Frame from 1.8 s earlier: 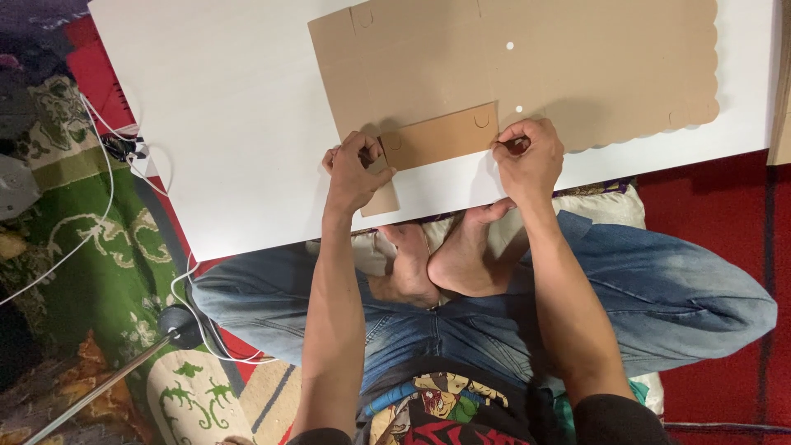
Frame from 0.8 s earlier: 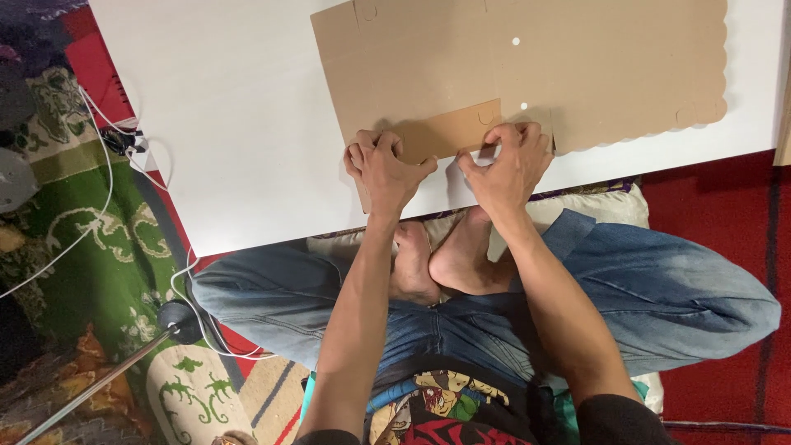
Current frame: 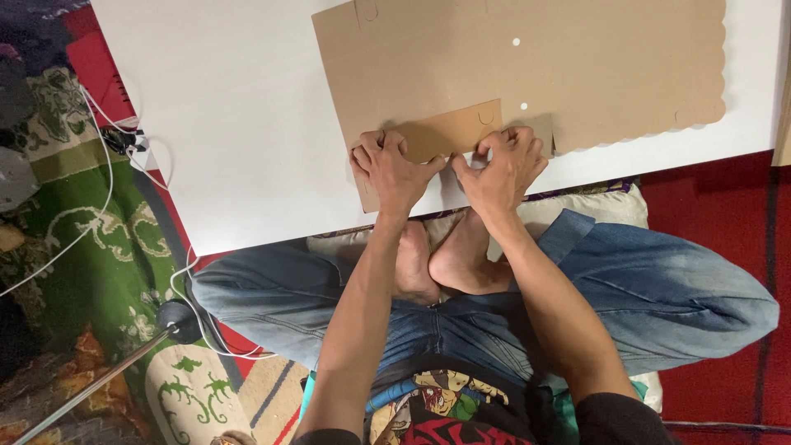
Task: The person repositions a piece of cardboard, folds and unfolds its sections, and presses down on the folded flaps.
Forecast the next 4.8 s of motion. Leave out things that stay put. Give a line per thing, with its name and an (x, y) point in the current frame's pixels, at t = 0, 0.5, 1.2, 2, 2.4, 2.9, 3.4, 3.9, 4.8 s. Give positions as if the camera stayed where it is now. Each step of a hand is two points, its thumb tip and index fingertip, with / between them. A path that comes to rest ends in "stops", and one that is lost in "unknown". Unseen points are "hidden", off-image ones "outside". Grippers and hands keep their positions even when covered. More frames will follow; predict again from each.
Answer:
flat brown die-cut cardboard box blank: (519, 66) (519, 66) (517, 65) (492, 71) (478, 80) (484, 78) (504, 73) (513, 71) (521, 71)
left hand: (440, 162)/(405, 157) (403, 170)/(385, 159) (387, 172)/(377, 162) (388, 173)/(378, 164) (388, 172)/(379, 163) (388, 173)/(377, 162) (393, 172)/(380, 159) (426, 168)/(400, 153) (461, 159)/(420, 133)
right hand: (459, 150)/(486, 158) (494, 147)/(510, 140) (511, 143)/(517, 140) (455, 156)/(484, 147) (411, 172)/(440, 160) (414, 168)/(444, 156) (457, 156)/(470, 142) (475, 152)/(481, 131) (481, 150)/(486, 133)

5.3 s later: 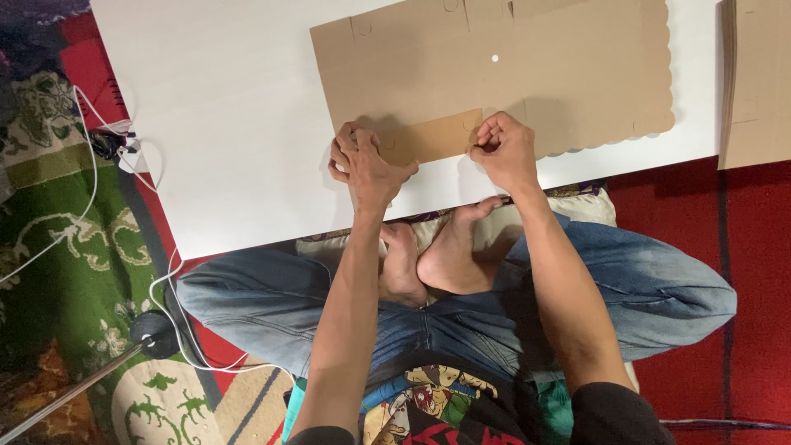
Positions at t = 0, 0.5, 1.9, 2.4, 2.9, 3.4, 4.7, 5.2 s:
left hand: (416, 169)/(379, 147) (387, 176)/(354, 156) (419, 168)/(376, 148) (422, 163)/(380, 149) (420, 168)/(381, 150) (422, 165)/(382, 148) (400, 173)/(374, 160) (379, 176)/(366, 165)
right hand: (475, 151)/(479, 138) (489, 148)/(494, 138) (445, 158)/(469, 148) (440, 163)/(459, 153) (421, 307)/(414, 286) (411, 285)/(407, 292) (483, 147)/(484, 138) (483, 148)/(486, 139)

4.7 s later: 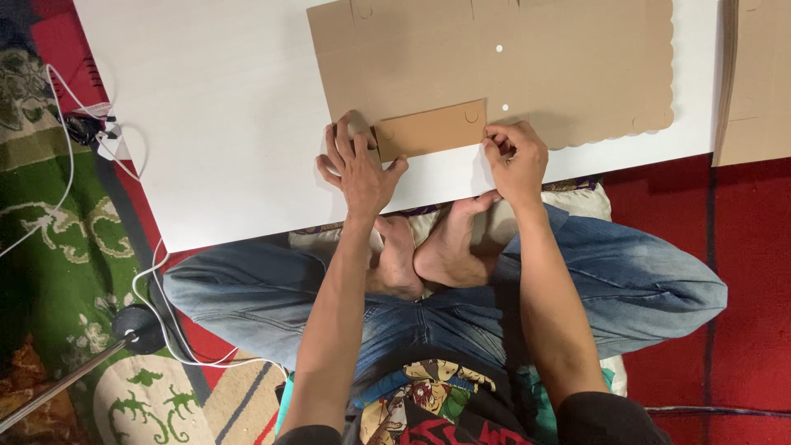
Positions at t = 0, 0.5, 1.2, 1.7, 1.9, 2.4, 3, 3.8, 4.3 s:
left hand: (400, 164)/(374, 150) (378, 167)/(365, 156) (390, 164)/(369, 152) (417, 155)/(378, 139) (417, 154)/(377, 140) (390, 161)/(367, 149) (375, 164)/(361, 150) (388, 162)/(366, 148) (415, 157)/(382, 145)
right hand: (486, 140)/(488, 130) (486, 141)/(489, 131) (469, 145)/(488, 131) (429, 149)/(467, 133) (432, 150)/(466, 133) (470, 143)/(478, 132) (485, 140)/(486, 130) (475, 145)/(487, 126) (440, 153)/(479, 129)

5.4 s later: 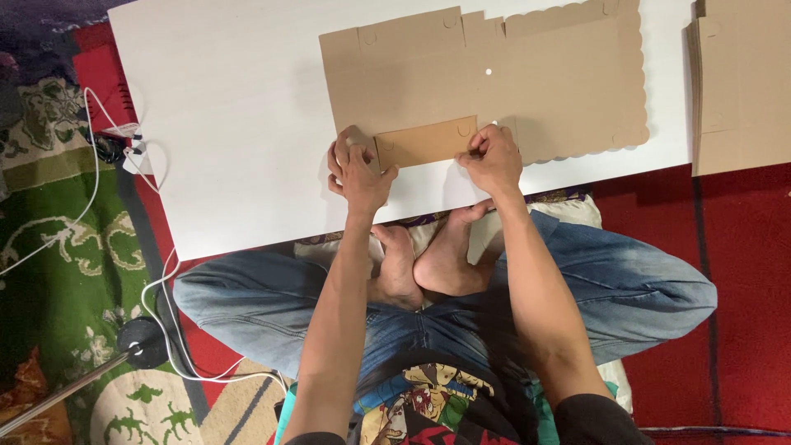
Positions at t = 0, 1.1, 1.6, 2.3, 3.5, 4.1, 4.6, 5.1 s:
flat brown die-cut cardboard box blank: (487, 95) (486, 94) (480, 75) (479, 66) stops
left hand: (393, 173)/(375, 161) (380, 170)/(373, 147) (375, 153)/(368, 133) (373, 128)/(370, 130) (375, 144)/(367, 142) (382, 168)/(366, 150) (386, 177)/(371, 158) (386, 180)/(377, 158)
right hand: (461, 160)/(474, 148) (481, 154)/(481, 133) (474, 138)/(475, 117) (458, 131)/(471, 114) (465, 129)/(471, 128) (466, 148)/(475, 141) (465, 158)/(475, 151) (460, 161)/(471, 155)

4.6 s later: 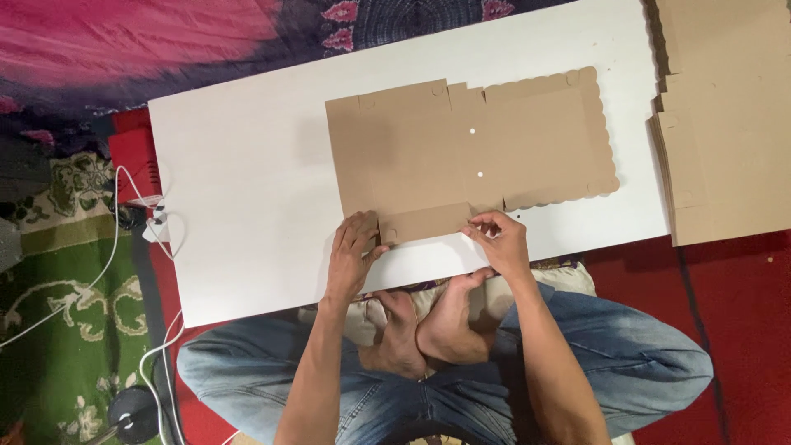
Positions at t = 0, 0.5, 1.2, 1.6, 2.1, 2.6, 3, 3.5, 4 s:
flat brown die-cut cardboard box blank: (472, 152) (471, 152) (470, 151) (472, 152) (474, 151) (479, 149) (478, 148) (476, 150) (448, 168)
left hand: (391, 246)/(377, 229) (391, 249)/(382, 229) (390, 245)/(388, 237) (390, 241)/(390, 235) (414, 235)/(421, 218) (482, 208)/(476, 185) (492, 213)/(472, 178) (501, 221)/(472, 182) (472, 238)/(445, 199)
right hand: (464, 229)/(473, 223) (460, 232)/(469, 226) (459, 227)/(465, 226) (461, 224)/(466, 228) (459, 224)/(466, 225) (516, 201)/(530, 180) (510, 203)/(539, 170) (508, 205)/(534, 175) (481, 227)/(506, 194)

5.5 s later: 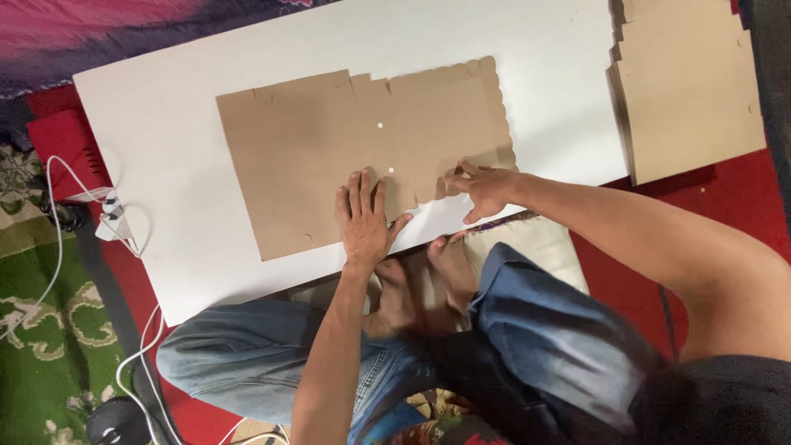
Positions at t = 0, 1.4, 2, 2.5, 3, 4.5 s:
flat brown die-cut cardboard box blank: (376, 150) (393, 126) (394, 128) (394, 130) (398, 143) (398, 142)
left hand: (413, 214)/(383, 181) (427, 193)/(394, 158) (404, 196)/(394, 164) (404, 195)/(394, 166) (402, 209)/(397, 181) (409, 190)/(391, 179)
right hand: (465, 223)/(447, 178) (419, 191)/(422, 165) (418, 186)/(424, 167) (419, 188)/(423, 170) (422, 194)/(428, 176) (422, 186)/(429, 172)

